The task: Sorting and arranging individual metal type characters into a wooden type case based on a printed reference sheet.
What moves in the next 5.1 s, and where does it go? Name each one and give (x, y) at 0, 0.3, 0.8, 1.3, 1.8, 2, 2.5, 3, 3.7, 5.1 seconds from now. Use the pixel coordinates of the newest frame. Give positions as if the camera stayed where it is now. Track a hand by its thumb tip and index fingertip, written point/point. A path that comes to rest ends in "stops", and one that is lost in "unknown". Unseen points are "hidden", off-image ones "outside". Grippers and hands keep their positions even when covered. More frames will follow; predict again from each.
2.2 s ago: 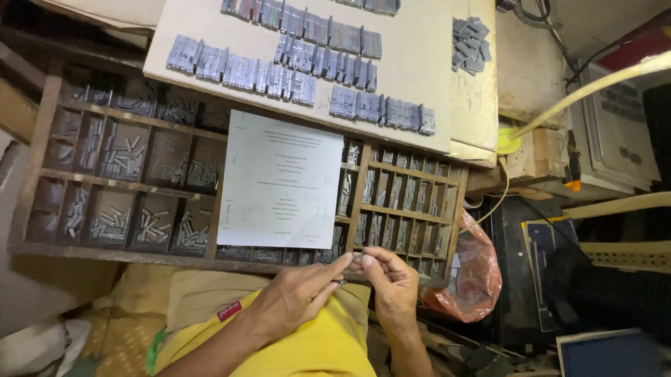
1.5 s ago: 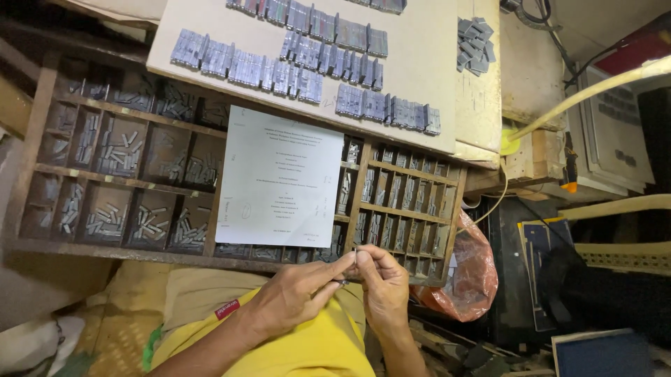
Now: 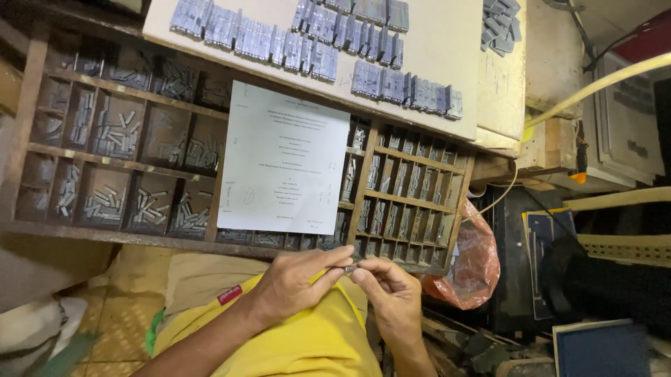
row of metal type pieces: (348, 269) (351, 272) (349, 273) (348, 271) (342, 265) (339, 263) (333, 257) (344, 250) (359, 241) (338, 257)
small metal type piece: hidden hidden hidden hidden hidden hidden hidden (398, 175) (371, 230) hidden
left hand: (345, 275)/(351, 249) (346, 275)/(351, 250) (345, 275)/(350, 248) (346, 276)/(352, 250) (331, 261)/(338, 251) (334, 265)/(337, 252) (333, 262)/(338, 244) (328, 256)/(334, 242) (358, 251)/(359, 226) (338, 264)/(343, 242)
right hand: (357, 274)/(358, 264) (358, 280)/(360, 267) (348, 283)/(349, 265) (350, 282)/(356, 259) (377, 255)/(376, 245) (393, 242)/(391, 236) (390, 186)/(389, 171) (395, 179)/(395, 186) (375, 241)/(375, 228) (346, 260)/(341, 261)

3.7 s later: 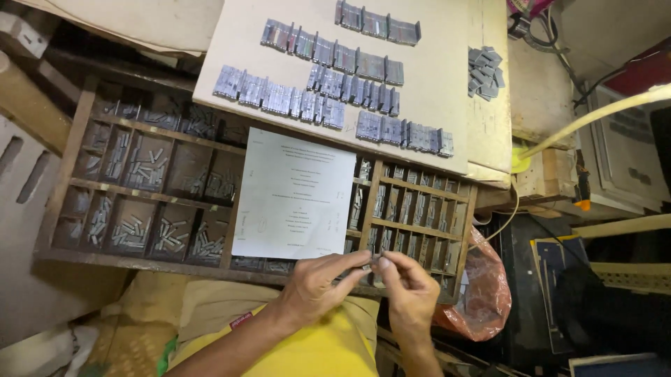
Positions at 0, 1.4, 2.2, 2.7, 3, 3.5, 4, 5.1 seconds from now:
row of metal type pieces: (367, 267) (347, 283) (337, 279) (331, 277) (331, 280) (330, 280) (324, 282) (342, 282)
left hand: (366, 277)/(367, 252) (347, 289)/(352, 268) (333, 287)/(338, 274) (333, 285)/(335, 263) (334, 286)/(335, 262) (333, 286)/(333, 261) (328, 290)/(327, 265) (343, 286)/(346, 262)
right hand: (382, 267)/(382, 254) (355, 285)/(350, 286) (432, 259)/(432, 255) (433, 258)/(432, 255) (432, 259)/(433, 255) (432, 258)/(433, 255) (443, 253)/(439, 250) (457, 221)/(458, 216)

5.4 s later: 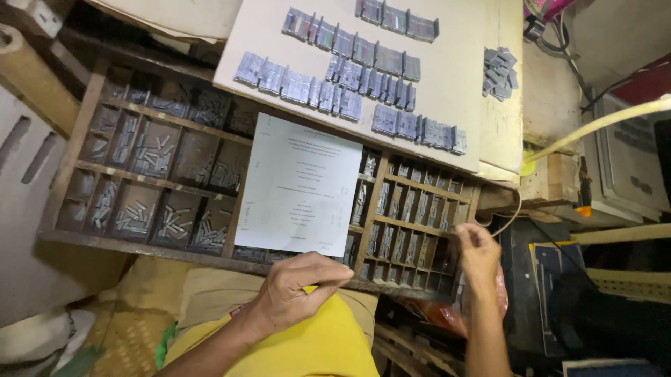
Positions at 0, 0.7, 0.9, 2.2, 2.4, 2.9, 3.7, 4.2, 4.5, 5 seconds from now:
row of metal type pieces: (353, 281) (368, 282) (366, 298) hidden hidden (354, 286) (362, 287) (356, 288) stops
small metal type piece: (457, 227) (387, 280) hidden hidden hidden hidden hidden hidden hidden hidden
small metal type piece: hidden hidden hidden hidden (390, 256) (389, 283) hidden hidden hidden hidden
left hand: (346, 284)/(352, 270) (363, 289)/(374, 266) (367, 307)/(381, 282) (351, 294)/(357, 284) (347, 291)/(356, 285) (356, 292)/(361, 278) (360, 293)/(367, 275) (358, 296)/(362, 267) (357, 296)/(359, 265) (354, 293)/(364, 284)
right hand: (457, 230)/(454, 230) (395, 284)/(393, 274) (369, 292)/(360, 288) (381, 253)/(380, 256) (397, 258)/(392, 263) (399, 286)/(397, 283) (385, 291)/(371, 289) (558, 256)/(510, 227) (496, 161)/(465, 147) (366, 213)/(358, 199)

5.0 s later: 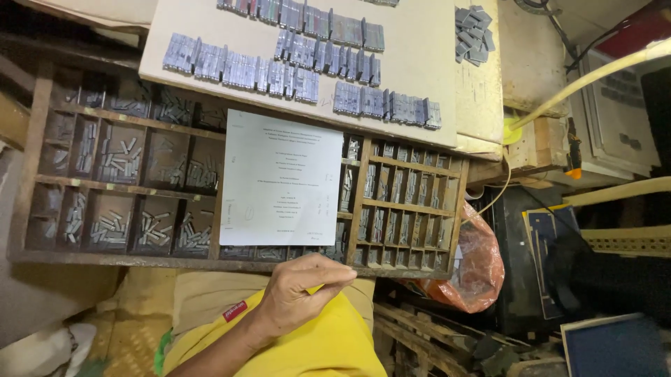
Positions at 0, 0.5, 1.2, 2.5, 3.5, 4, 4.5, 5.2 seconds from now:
small metal type piece: hidden hidden hidden (371, 234) (375, 274) (360, 281) hidden hidden
left hand: (345, 282)/(354, 273) (350, 290)/(354, 260) (348, 288)/(352, 267) (339, 280)/(341, 261) (349, 281)/(348, 259) (353, 291)/(353, 268) (351, 287)/(354, 264) (350, 285)/(352, 261)
right hand: (346, 201)/(338, 187) (358, 291)/(352, 278) (372, 268)/(366, 271) (375, 239)/(375, 237) (383, 278)/(386, 259) (371, 279)/(362, 280) (357, 280)/(353, 287) (362, 280)/(348, 272)

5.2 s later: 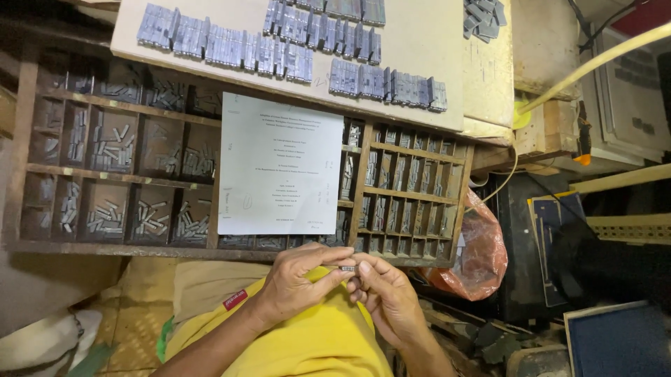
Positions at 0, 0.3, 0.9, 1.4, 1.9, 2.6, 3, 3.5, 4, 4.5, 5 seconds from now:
row of metal type pieces: (348, 269) (348, 270) (348, 269) (347, 272) (348, 279) hidden hidden hidden hidden hidden (331, 263)
left hand: (348, 272)/(350, 248) (348, 272)/(349, 247) (349, 272)/(349, 248) (347, 272)/(351, 253) (348, 284)/(360, 264) (335, 275)/(342, 258) (338, 275)/(345, 267) (335, 269)/(341, 255) (331, 269)/(342, 260) (336, 265)/(339, 251) (334, 269)/(335, 248)
right hand: (361, 267)/(347, 260) (363, 268)/(353, 257) (363, 268)/(352, 257) (360, 276)/(354, 256) (353, 278)/(347, 255) (417, 234)/(419, 232) (382, 223)/(383, 203) (382, 222)/(382, 208) (366, 254)/(362, 246) (363, 261)/(361, 247) (377, 264)/(371, 256)

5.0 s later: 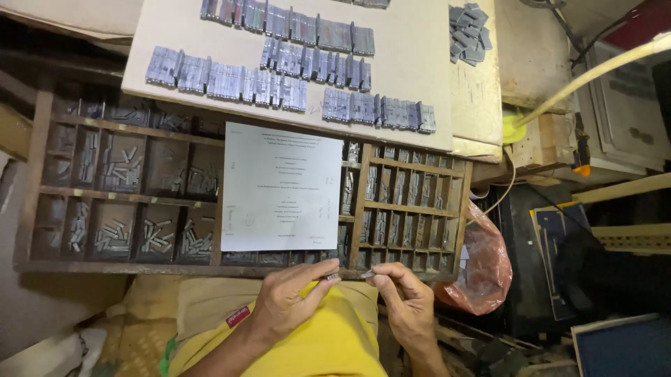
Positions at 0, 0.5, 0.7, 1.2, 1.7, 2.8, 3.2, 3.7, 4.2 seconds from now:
small metal type piece: (367, 274) (349, 277) (342, 277) hidden hidden hidden hidden hidden hidden
left hand: (336, 282)/(336, 261) (340, 290)/(338, 265) (337, 289)/(336, 262) (341, 290)/(338, 262) (343, 286)/(351, 276) (347, 287)/(347, 262) (346, 287)/(347, 264) (339, 292)/(340, 265) (333, 285)/(334, 267)
right hand: (379, 277)/(372, 269) (358, 282)/(354, 274) (348, 285)/(344, 272) (361, 271)/(358, 251) (388, 246)/(388, 236) (388, 245)/(388, 236) (388, 245)/(387, 237) (391, 189)/(391, 182) (398, 184)/(394, 185)

